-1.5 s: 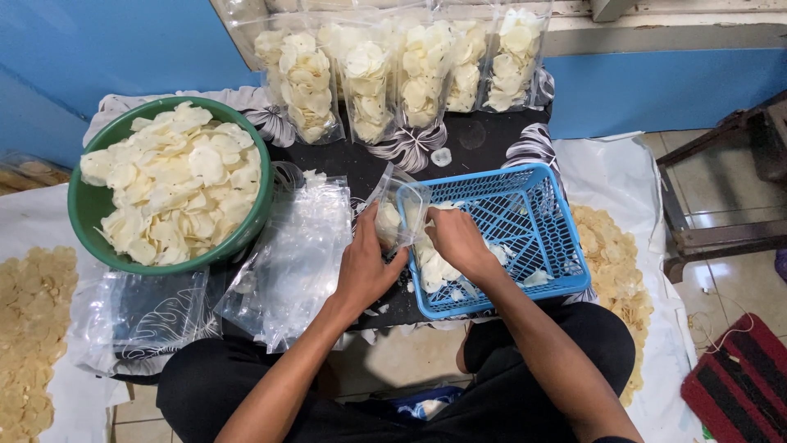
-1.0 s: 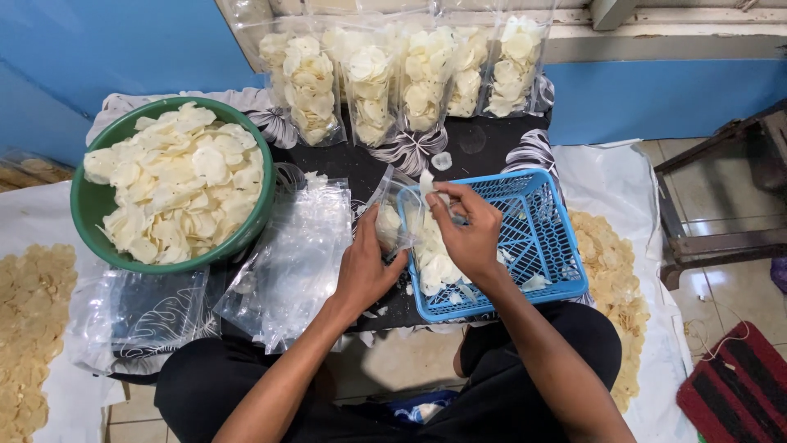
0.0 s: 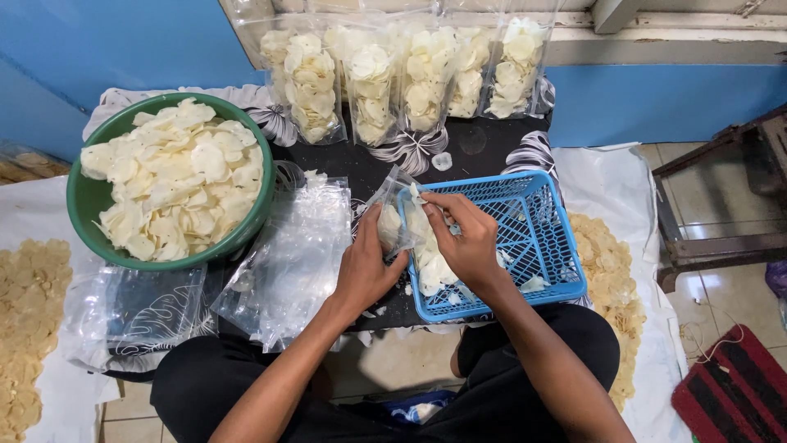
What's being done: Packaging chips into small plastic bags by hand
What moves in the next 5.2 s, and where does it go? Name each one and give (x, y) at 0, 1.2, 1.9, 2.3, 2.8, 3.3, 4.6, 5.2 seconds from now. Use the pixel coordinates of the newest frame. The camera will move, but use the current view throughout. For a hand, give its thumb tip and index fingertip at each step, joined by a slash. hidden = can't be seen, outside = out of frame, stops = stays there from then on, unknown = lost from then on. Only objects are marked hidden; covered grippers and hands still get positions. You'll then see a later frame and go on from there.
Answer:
right hand: (428, 202)/(421, 193) (442, 196)/(436, 188) (422, 242)/(423, 238) (416, 235)/(416, 234) (424, 234)/(422, 234) (436, 199)/(439, 180) (433, 227)/(430, 226) (449, 187)/(451, 177)

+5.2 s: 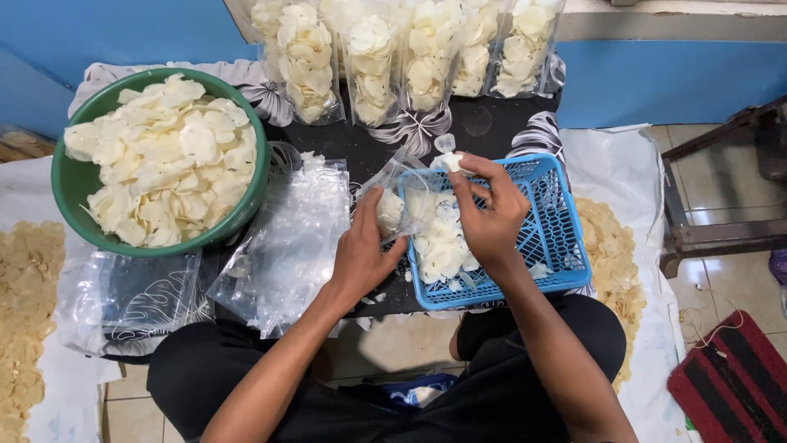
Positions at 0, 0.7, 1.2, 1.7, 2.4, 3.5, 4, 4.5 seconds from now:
right hand: (456, 169)/(458, 159) (432, 185)/(421, 178) (456, 263)/(456, 225) (456, 228)/(446, 224) (431, 210)/(439, 209) (444, 210)/(442, 199) (423, 190)/(419, 170) (434, 256)/(440, 222)

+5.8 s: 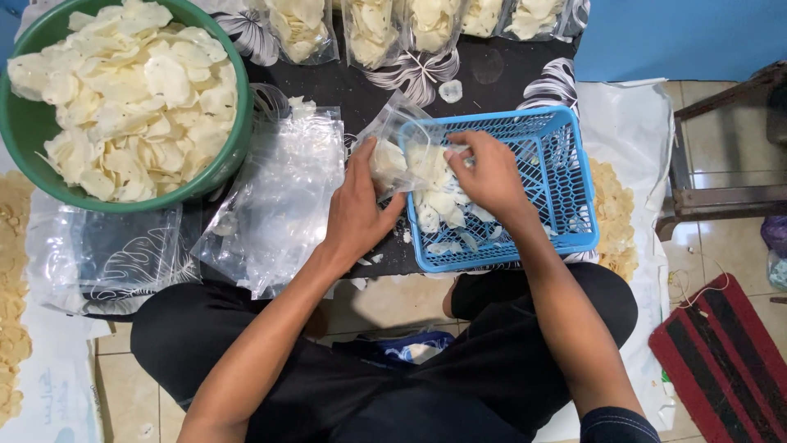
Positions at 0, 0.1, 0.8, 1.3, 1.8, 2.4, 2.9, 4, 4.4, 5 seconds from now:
small clear plastic bag, partly filled with chips: (397, 149) (394, 145) (394, 149) (394, 153) (394, 148) (395, 150) (398, 153) (379, 152) (382, 141) (384, 144)
left hand: (397, 192)/(373, 141) (394, 191)/(371, 143) (397, 191)/(373, 144) (394, 192)/(374, 143) (394, 191)/(372, 140) (394, 192)/(372, 142) (397, 195)/(378, 143) (389, 184)/(353, 135) (388, 186)/(360, 135) (390, 189)/(363, 137)
right hand: (452, 155)/(451, 141) (441, 177)/(440, 155) (443, 141)/(451, 136) (417, 140)/(413, 129) (418, 199)/(429, 172) (430, 183)/(430, 175) (474, 124)/(489, 99) (471, 139)/(479, 124) (432, 224)/(430, 177) (418, 175)/(424, 149)

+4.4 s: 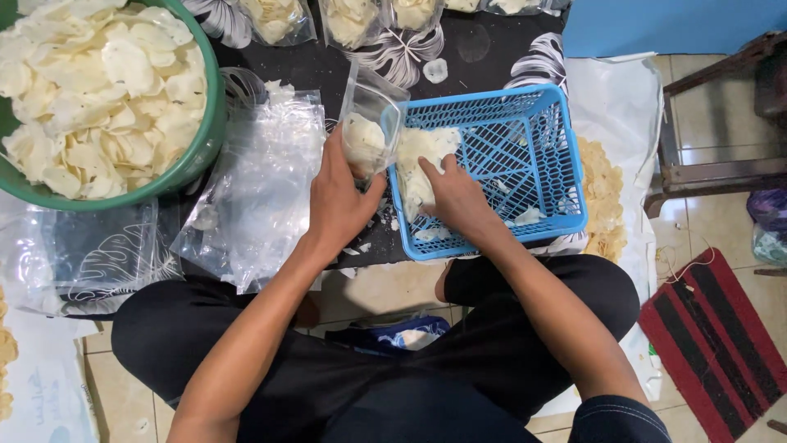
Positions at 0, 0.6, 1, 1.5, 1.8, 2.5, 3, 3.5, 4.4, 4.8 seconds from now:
small clear plastic bag, partly filled with chips: (369, 126) (371, 128) (376, 132) (379, 130) (381, 132) stops
pale round chip: hidden hidden hidden hidden hidden (437, 99) (409, 121) hidden hidden hidden
left hand: (377, 174)/(345, 119) (379, 176)/(349, 122) (381, 177)/(351, 122) (382, 180)/(354, 126) (384, 179)/(356, 125) stops
right hand: (426, 209)/(422, 161) (410, 160)/(415, 132) (408, 154)/(406, 133) (414, 156)/(412, 140) (413, 157)/(417, 138) (449, 94)/(451, 83) (409, 117)/(415, 104) (427, 120)/(402, 111) (424, 164)/(421, 152) (430, 123)/(428, 118)

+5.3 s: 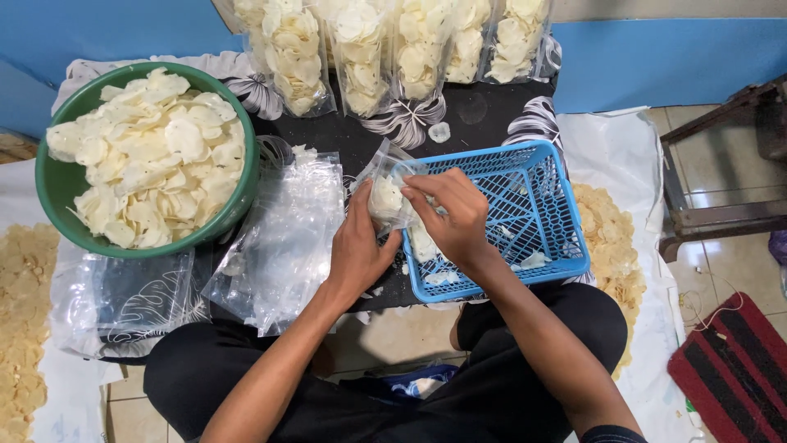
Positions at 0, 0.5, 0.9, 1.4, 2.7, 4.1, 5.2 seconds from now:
left hand: (393, 230)/(372, 185) (392, 229)/(370, 183) (392, 227)/(369, 181) (391, 227)/(369, 182) (393, 229)/(371, 184) outside/(269, 431) (391, 226)/(356, 170)
right hand: (406, 185)/(403, 178) (472, 177)/(456, 157) (431, 199)/(421, 187) (444, 195)/(437, 189) (450, 184)/(451, 174) (412, 181)/(404, 193) (483, 268)/(500, 228)

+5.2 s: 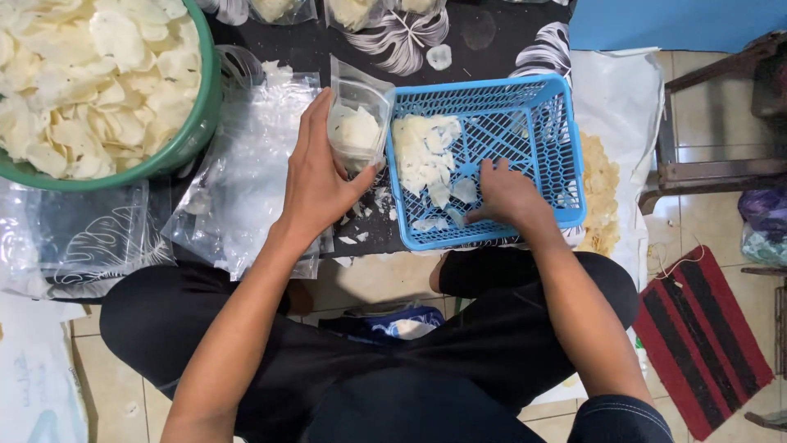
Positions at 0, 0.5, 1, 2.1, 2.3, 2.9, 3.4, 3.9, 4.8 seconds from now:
small clear plastic bag, partly filled with chips: (359, 121) (360, 123) (366, 120) (376, 122) (371, 119) (377, 121) (376, 124) stops
left hand: (373, 164)/(333, 89) (368, 164)/(336, 93) (369, 162)/(340, 97) (371, 165)/(350, 101) (369, 161)/(344, 98) (374, 163)/(351, 103) stops
right hand: (468, 215)/(490, 173) (425, 156)/(429, 147) (417, 148)/(423, 135) (452, 89)/(449, 89) (432, 125)/(439, 109) (394, 130)/(402, 112) (388, 136)/(405, 115) (388, 142)/(402, 138) (391, 121)/(394, 95)

